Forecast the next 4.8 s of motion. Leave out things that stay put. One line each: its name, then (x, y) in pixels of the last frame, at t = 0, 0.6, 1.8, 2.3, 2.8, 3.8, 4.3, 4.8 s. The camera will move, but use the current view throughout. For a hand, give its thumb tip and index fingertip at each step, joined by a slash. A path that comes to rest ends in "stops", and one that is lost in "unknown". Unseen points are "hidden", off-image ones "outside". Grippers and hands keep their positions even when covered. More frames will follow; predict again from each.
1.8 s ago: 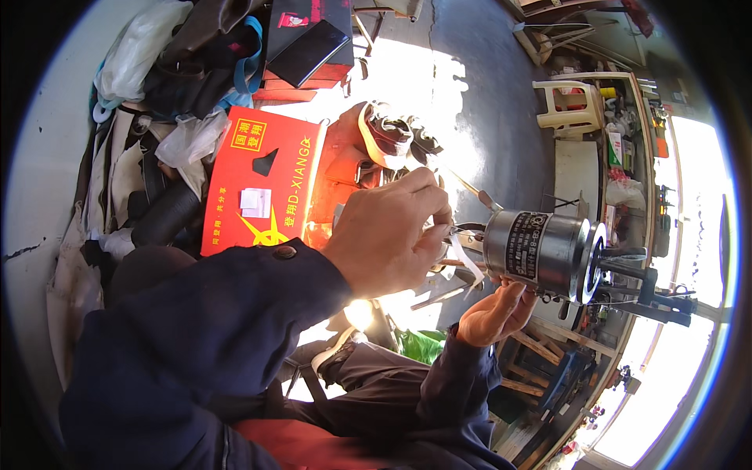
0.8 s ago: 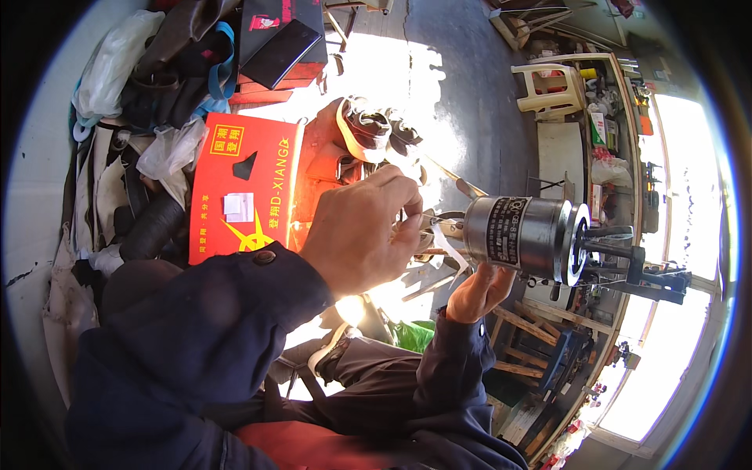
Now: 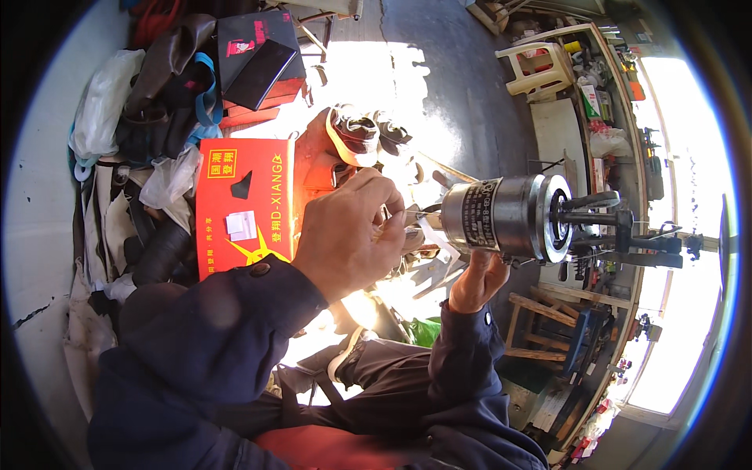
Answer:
gray and white sneaker: (417, 239) (418, 237) (404, 249) (399, 248) (389, 256) (386, 252) (382, 248) (377, 248)
sewing machine hand-crank wheel: hidden hidden hidden (597, 290) (597, 290) (562, 272) (536, 249) (539, 252)
left hand: (396, 217)/(391, 212) (400, 216)/(397, 210) (404, 225)/(418, 212) (392, 205)/(393, 203) (388, 209)/(391, 207) (383, 208)/(384, 205) (378, 206)/(377, 204) (387, 211)/(381, 197)
right hand: (483, 247)/(491, 221) (482, 247)/(487, 222) (419, 246)/(428, 228) (511, 207)/(520, 199) (497, 196)/(498, 187) (558, 258)/(559, 253) (544, 255)/(541, 257) (486, 245)/(488, 240)

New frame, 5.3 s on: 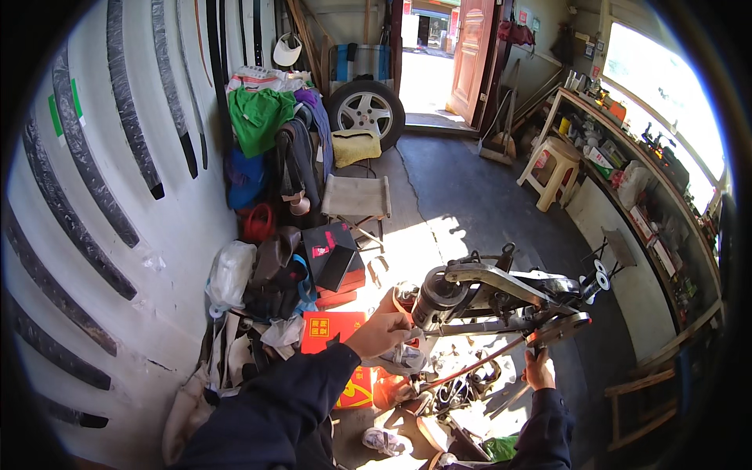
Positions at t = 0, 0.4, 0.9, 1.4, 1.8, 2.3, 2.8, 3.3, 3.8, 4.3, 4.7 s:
right hand: (528, 353)/(543, 343) (535, 346)/(533, 351) (581, 323)/(577, 331) (551, 343)/(549, 351) (583, 324)/(578, 332) (536, 346)/(535, 356) (562, 340)/(560, 349) (589, 323)/(584, 333) (533, 349)/(531, 357) (589, 323)/(585, 333) (534, 347)/(533, 357)

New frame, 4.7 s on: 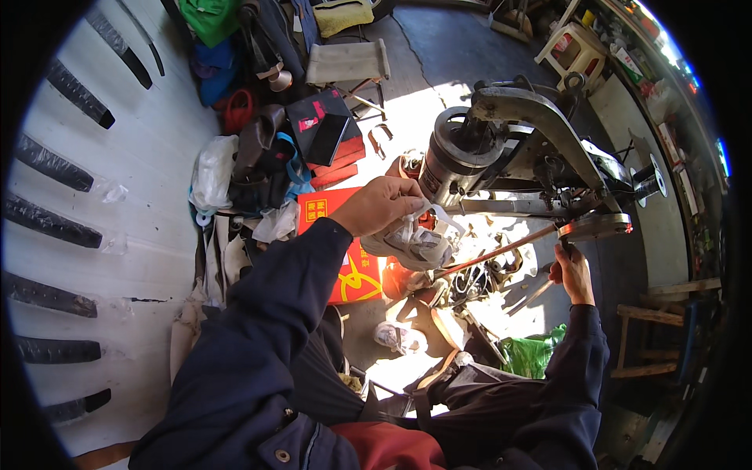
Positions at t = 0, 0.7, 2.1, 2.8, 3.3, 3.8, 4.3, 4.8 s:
left hand: (419, 205)/(426, 203) (421, 204)/(425, 209) (419, 201)/(425, 202) (422, 202)/(427, 203) (419, 200)/(430, 188) (421, 197)/(425, 207) (419, 200)/(428, 194) (416, 200)/(426, 194)
right hand: (564, 242)/(560, 253) (561, 245)/(560, 254) (561, 245)/(558, 253) (564, 244)/(561, 252) (577, 245)/(574, 251) (614, 234)/(609, 241) (610, 233)/(603, 240) (564, 243)/(561, 251)

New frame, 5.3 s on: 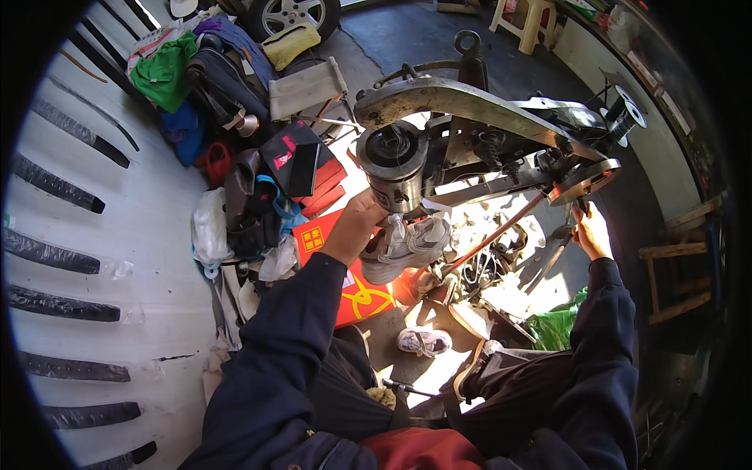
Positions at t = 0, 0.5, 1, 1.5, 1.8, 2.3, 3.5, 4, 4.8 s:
gray and white sneaker: (405, 247) (413, 230) (408, 248) (403, 251) stops
left hand: (392, 202)/(400, 199) (421, 247)/(395, 200) (394, 216)/(398, 215) (395, 213)/(396, 218) (396, 211)/(393, 217) (395, 211)/(394, 209) (392, 208)/(397, 207) (394, 206)/(400, 200) (391, 205)/(398, 200)
right hand: (576, 206)/(576, 209) (555, 212)/(556, 215) (557, 210)/(559, 213) (563, 202)/(563, 216) (617, 179)/(614, 190) (594, 185)/(592, 201) (566, 205)/(565, 215) (578, 201)/(578, 208) (553, 211)/(552, 219)

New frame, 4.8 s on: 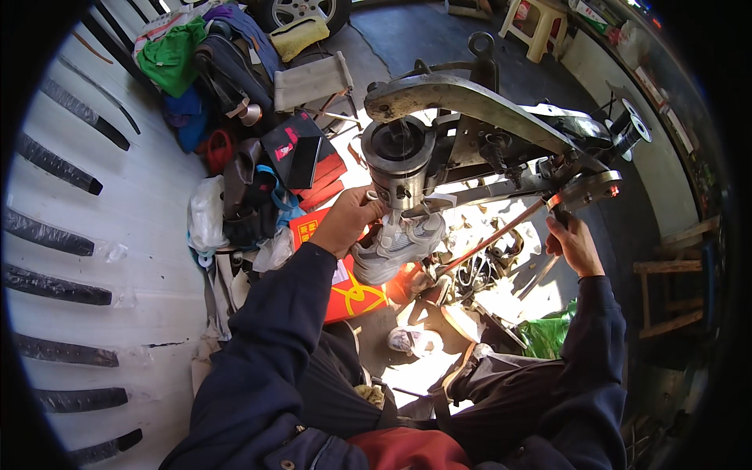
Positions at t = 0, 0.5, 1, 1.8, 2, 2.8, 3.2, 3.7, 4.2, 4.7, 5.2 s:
gray and white sneaker: (398, 247) (399, 244) (400, 244) (401, 242) (403, 243) (416, 247) (410, 248) (404, 243) (416, 244) (410, 244) (407, 243)
left hand: (390, 202)/(398, 198) (393, 199)/(401, 193) (392, 197)/(401, 190) (393, 197)/(402, 187) (393, 199)/(403, 190) (404, 197)/(409, 205) (407, 195)/(411, 209) (404, 191)/(413, 206) (403, 190)/(414, 199) (400, 187)/(404, 205) (401, 189)/(414, 198)
right hand: (552, 219)/(550, 227) (571, 214)/(571, 220) (609, 196)/(607, 203) (599, 203)/(597, 210) (557, 220)/(558, 221) (469, 270)/(466, 240) (420, 243)/(437, 205) (380, 263)/(399, 194) (554, 233)/(556, 238) (556, 213)/(557, 228) (610, 197)/(609, 207)

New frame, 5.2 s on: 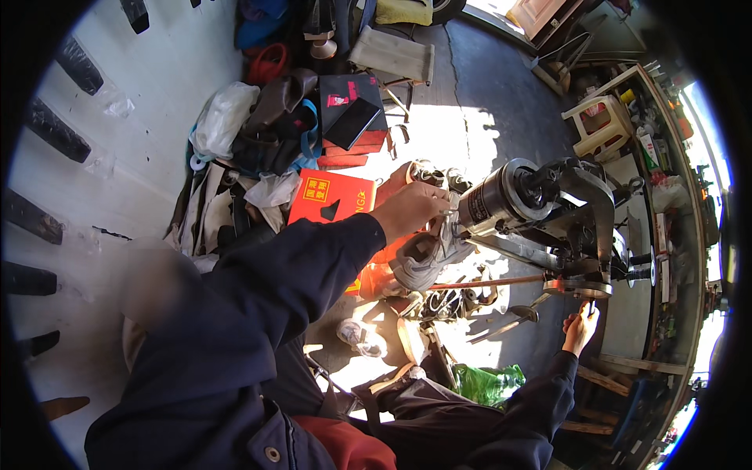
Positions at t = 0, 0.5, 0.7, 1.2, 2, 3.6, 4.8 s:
left hand: (449, 204)/(453, 217) (449, 205)/(443, 219) (449, 206)/(444, 219) (451, 209)/(446, 221) (448, 217)/(452, 222) (449, 216)/(441, 223) (428, 210)/(439, 213)
right hand: (589, 301)/(583, 307) (599, 296)/(589, 304) (584, 299)/(578, 308) (605, 298)/(595, 306) (585, 298)/(579, 306) (532, 280)/(524, 276) (514, 266)/(517, 251)

